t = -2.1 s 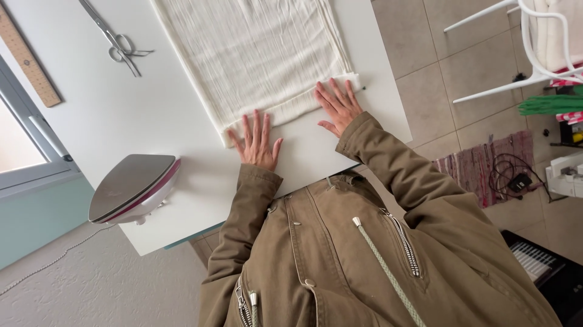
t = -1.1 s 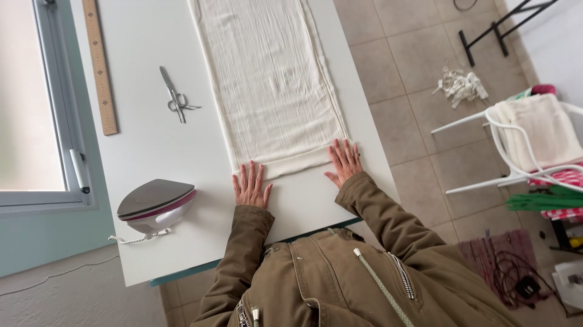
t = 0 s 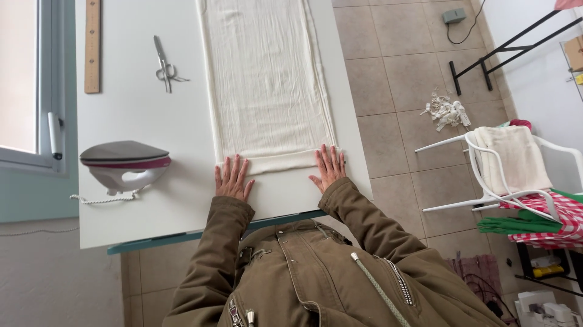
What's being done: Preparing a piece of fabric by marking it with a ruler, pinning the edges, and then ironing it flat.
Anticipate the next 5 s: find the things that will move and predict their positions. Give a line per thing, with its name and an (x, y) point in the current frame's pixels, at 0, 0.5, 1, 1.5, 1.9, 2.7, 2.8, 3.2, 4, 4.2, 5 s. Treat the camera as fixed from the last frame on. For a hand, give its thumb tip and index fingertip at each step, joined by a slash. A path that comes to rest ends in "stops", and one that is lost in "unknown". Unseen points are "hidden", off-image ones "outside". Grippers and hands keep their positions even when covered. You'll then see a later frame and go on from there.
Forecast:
left hand: (253, 181)/(246, 159) (245, 192)/(235, 173) (140, 231)/(137, 225) (96, 225)/(96, 217) (117, 221)/(113, 211) (277, 242)/(275, 254) (296, 252)/(296, 262) (394, 263)/(393, 271) outside outside outside
right hand: (308, 177)/(316, 150) (297, 180)/(302, 156) (159, 216)/(150, 194) (140, 205)/(145, 181) (149, 202)/(154, 186) (251, 262)/(255, 264) (271, 270)/(275, 273) (369, 277)/(371, 276) outside outside outside

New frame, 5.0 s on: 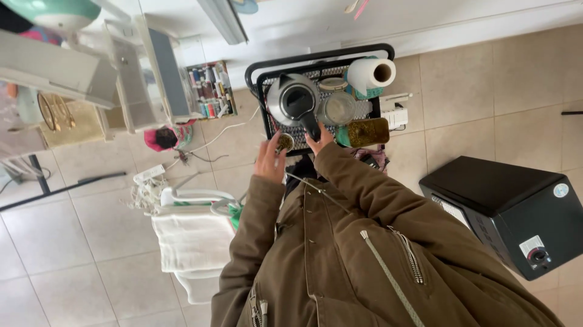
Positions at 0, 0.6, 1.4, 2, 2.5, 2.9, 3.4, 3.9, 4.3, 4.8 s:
left hand: (284, 150)/(278, 133) (319, 146)/(314, 130) (325, 156)/(323, 139) (320, 124)/(307, 103) (334, 123)/(311, 101) (321, 128)/(303, 102) (308, 123)/(295, 98) (302, 142)/(281, 116) (304, 169)/(290, 143) (374, 191)/(379, 178)
right hand: (306, 134)/(309, 124) (324, 127)/(317, 128) (325, 127)/(315, 129) (315, 144)/(325, 127) (336, 114)/(324, 103) (334, 124)/(325, 119) (312, 132)/(317, 124) (307, 133)/(311, 125) (309, 125)/(311, 121) (359, 210)/(352, 212)

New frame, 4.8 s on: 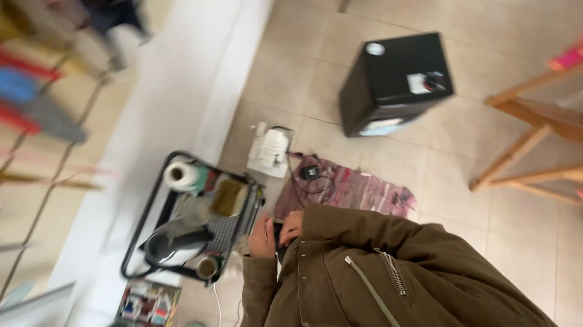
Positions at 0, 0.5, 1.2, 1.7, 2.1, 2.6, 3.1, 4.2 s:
left hand: (270, 221)/(265, 210) (411, 221)/(409, 214) outside outside outside outside outside outside
right hand: (284, 239)/(288, 244) (482, 244)/(480, 233) unknown

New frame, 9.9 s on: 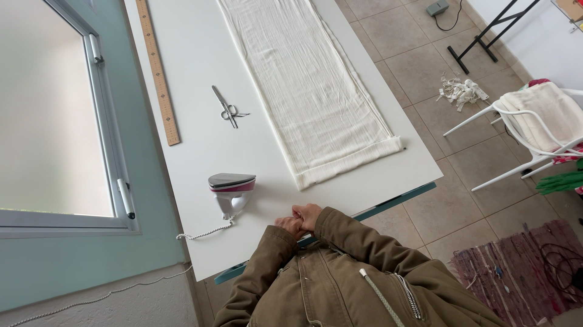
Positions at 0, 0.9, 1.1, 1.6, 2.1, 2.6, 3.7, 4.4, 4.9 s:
white and pink clothes iron: (231, 193) (231, 193) (231, 193) (231, 193) (231, 193) (231, 193) (339, 174) (401, 156) (401, 156)
left hand: (308, 228)/(301, 229) (308, 228)/(301, 229) (308, 228)/(301, 229) (308, 228)/(300, 229) (308, 228)/(302, 229) (263, 237)/(254, 243) (262, 283)/(267, 273) (377, 175)/(371, 153) (377, 175)/(371, 151)
right hand: (296, 227)/(297, 217) (296, 227)/(298, 217) (296, 227)/(297, 217) (296, 227)/(297, 217) (296, 226)/(297, 217) (264, 220)/(262, 206) (350, 185)/(337, 181) (402, 160)/(401, 162) (400, 159)/(402, 162)

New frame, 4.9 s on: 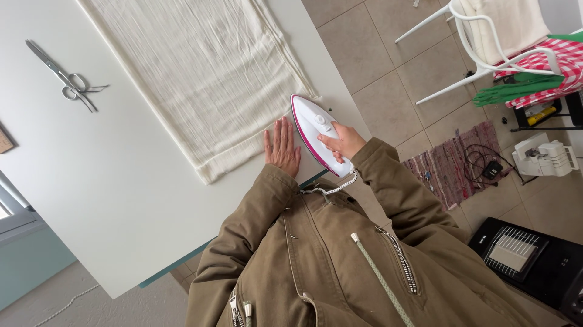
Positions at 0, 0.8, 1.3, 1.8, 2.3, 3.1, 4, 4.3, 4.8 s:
white and pink clothes iron: (320, 134) (300, 139) (300, 139) (300, 140) (300, 141) (300, 140) (296, 142) (288, 145) (287, 145)
left hand: (299, 149)/(289, 123) (285, 160)/(270, 137) (288, 161)/(273, 135) (287, 160)/(273, 135) (287, 160)/(274, 135) (288, 161)/(273, 136) (277, 166)/(259, 143) stops
right hand: (319, 139)/(323, 138) (298, 143)/(304, 140) (298, 143)/(303, 139) (298, 142)/(302, 139) (298, 142)/(302, 139) (298, 144)/(303, 140) (296, 146)/(301, 143) (286, 149)/(291, 147) (284, 148)/(291, 147)

